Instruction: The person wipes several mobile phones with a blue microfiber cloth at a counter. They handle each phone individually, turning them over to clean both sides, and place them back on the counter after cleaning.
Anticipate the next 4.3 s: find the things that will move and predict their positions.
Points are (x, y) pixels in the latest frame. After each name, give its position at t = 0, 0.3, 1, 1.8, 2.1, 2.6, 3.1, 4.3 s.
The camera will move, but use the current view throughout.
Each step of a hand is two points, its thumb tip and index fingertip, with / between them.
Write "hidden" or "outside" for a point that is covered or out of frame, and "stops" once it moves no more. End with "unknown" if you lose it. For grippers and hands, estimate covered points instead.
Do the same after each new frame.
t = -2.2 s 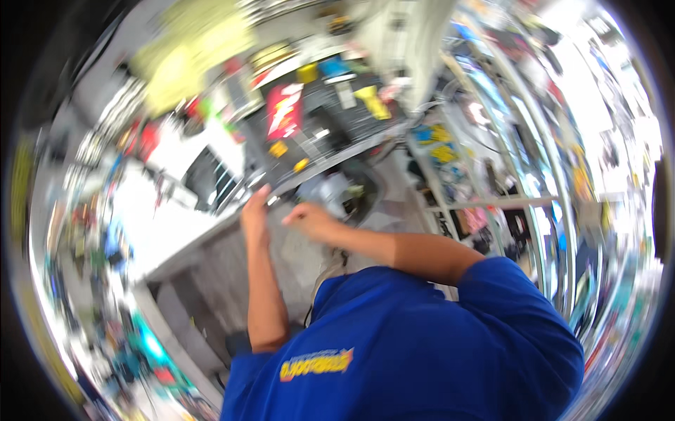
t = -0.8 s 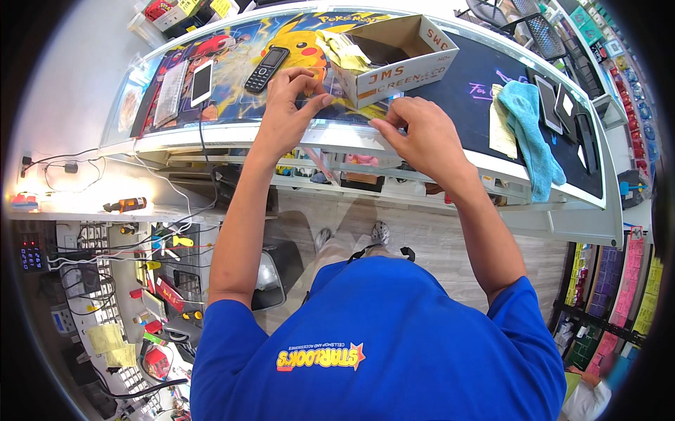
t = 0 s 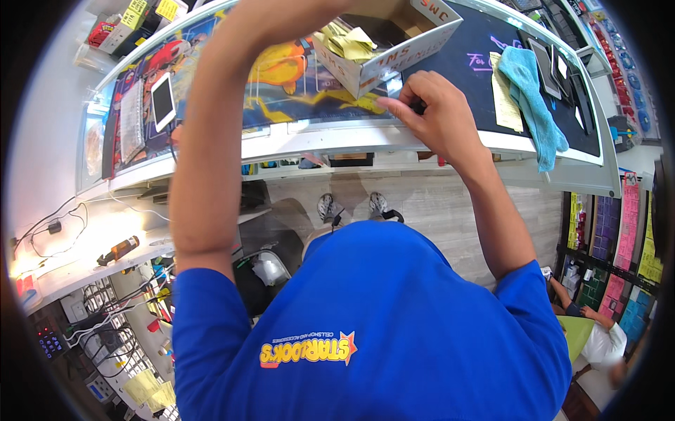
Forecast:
open JMS cardboard box: (388, 44) (382, 50) (387, 56) (389, 46) (384, 45) (382, 44) (376, 35) (376, 35)
blue microfiber cloth: (532, 103) (532, 103) (532, 103) (532, 103) (532, 103) (532, 103) (535, 88) (595, 113)
white iPhone with sticker on black screen: (560, 72) (560, 72) (560, 72) (560, 72) (560, 72) (560, 72) (560, 72) (563, 37)
left hand: (428, 4)/outside (417, 47)/outside (414, 50)/outside (420, 53)/outside (416, 52)/outside (388, 58)/(405, 5) (548, 77)/(540, 53) (550, 9)/(562, 25)
right hand: (381, 107)/(410, 104) (377, 102)/(407, 101) (386, 82)/(419, 83) (361, 94)/(409, 94) (358, 80)/(399, 89) (474, 79)/(483, 105) (540, 92)/(537, 89) (616, 112)/(598, 91)

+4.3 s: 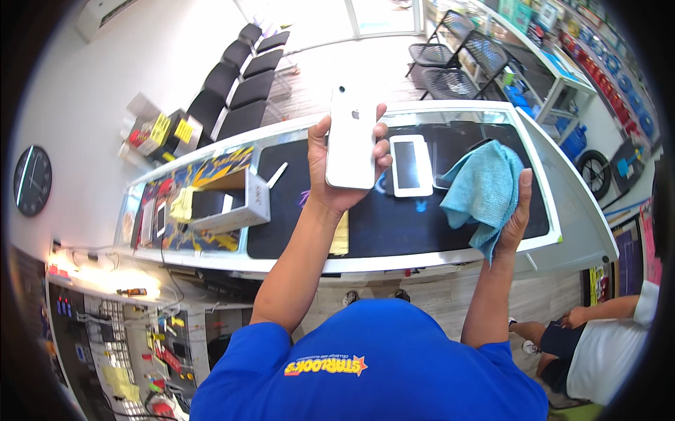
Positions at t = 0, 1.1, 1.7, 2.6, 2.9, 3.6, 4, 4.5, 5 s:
blue microfiber cloth: (483, 192) (331, 192) (331, 192) (582, 191) (542, 201) (547, 166) (421, 195) (334, 201) (338, 252)
white iPhone with sticker on black screen: (351, 137) (190, 168) (213, 197) (221, 204) stops
black Samsung phone: (449, 160) (449, 160) (449, 160) (449, 160) (442, 159) (441, 163) (368, 175) (298, 158) (259, 201)
left hand: (329, 114)/(386, 108) (168, 166)/(179, 148) (200, 197)/(192, 174) (452, 157)/(423, 133) (457, 167)/(414, 135) (428, 161)/(433, 145) (347, 177)/(371, 158) (287, 159)/(345, 142) (225, 184)/(255, 153)
right hand: (518, 170)/(488, 155) (202, 188)/(212, 177) (226, 200)/(232, 176) (608, 197)/(599, 169) (556, 198)/(546, 184) (533, 166)/(532, 139) (411, 238)/(396, 206) (356, 220)/(346, 174) (366, 260)/(354, 244)

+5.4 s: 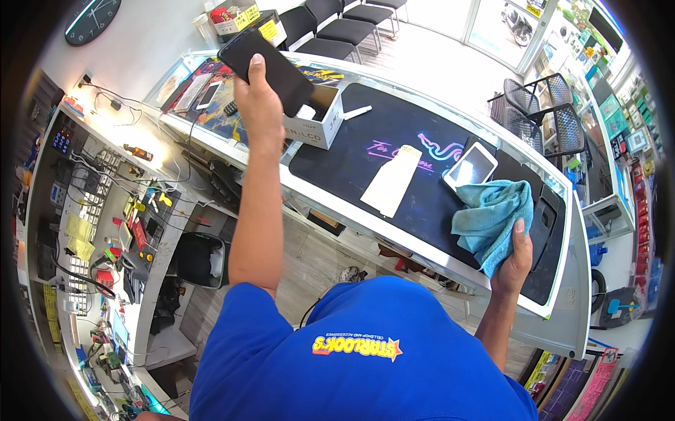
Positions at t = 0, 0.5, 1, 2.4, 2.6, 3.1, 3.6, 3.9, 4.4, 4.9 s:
blue microfiber cloth: (493, 219) (485, 221) (562, 293) (553, 277) (548, 276) (558, 239) (519, 149) (469, 209) (423, 195) (450, 233)
black Samsung phone: (267, 72) (283, 100) (291, 100) stops
white Samsung phone: (470, 169) (470, 169) (470, 169) (470, 169) (474, 173) (479, 166) (449, 155) (409, 126) (382, 130) (370, 149)
black phone case: (541, 229) (541, 229) (541, 229) (408, 158) stops
left hand: (260, 57)/(268, 49) (283, 93)/(252, 80) (511, 184)/(501, 172) (414, 138)/(397, 128) (475, 183)/(458, 148) (475, 159)/(486, 158) (433, 145)/(457, 136) (394, 113)/(403, 101) (340, 124)/(391, 123) (339, 125)/(381, 113)
right hand: (522, 219)/(504, 206) (499, 224)/(481, 211) (581, 300)/(581, 277) (579, 277)/(572, 255) (576, 276)/(568, 257) (551, 244)/(549, 221) (460, 161)/(478, 124) (439, 224)/(434, 187) (366, 233)/(395, 165) (433, 246)/(419, 227)

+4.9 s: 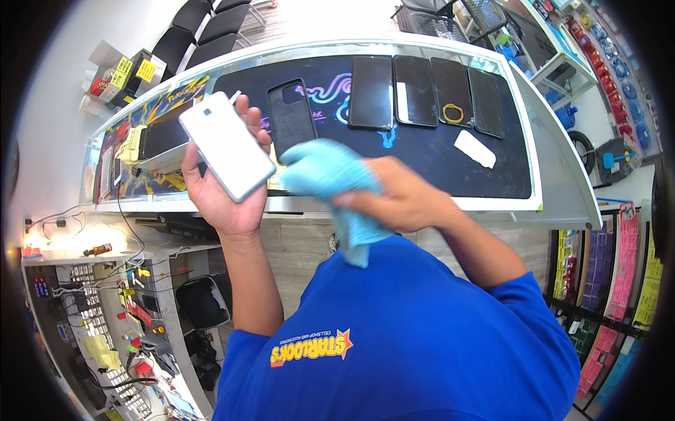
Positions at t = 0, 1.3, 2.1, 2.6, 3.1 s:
blue microfiber cloth: (335, 189) (306, 196) (410, 155) (386, 175) (418, 167)
white Samsung phone: (227, 145) (243, 156) (170, 229) (154, 121) (155, 126)
left hand: (188, 144)/(225, 102) (225, 165)/(249, 130) (132, 229)/(145, 199) (139, 114)/(118, 122) (153, 119)/(131, 121)
right hand: (341, 205)/(320, 190) (315, 255)/(300, 215) (452, 138)/(426, 115) (430, 148)/(394, 136) (466, 144)/(432, 135)

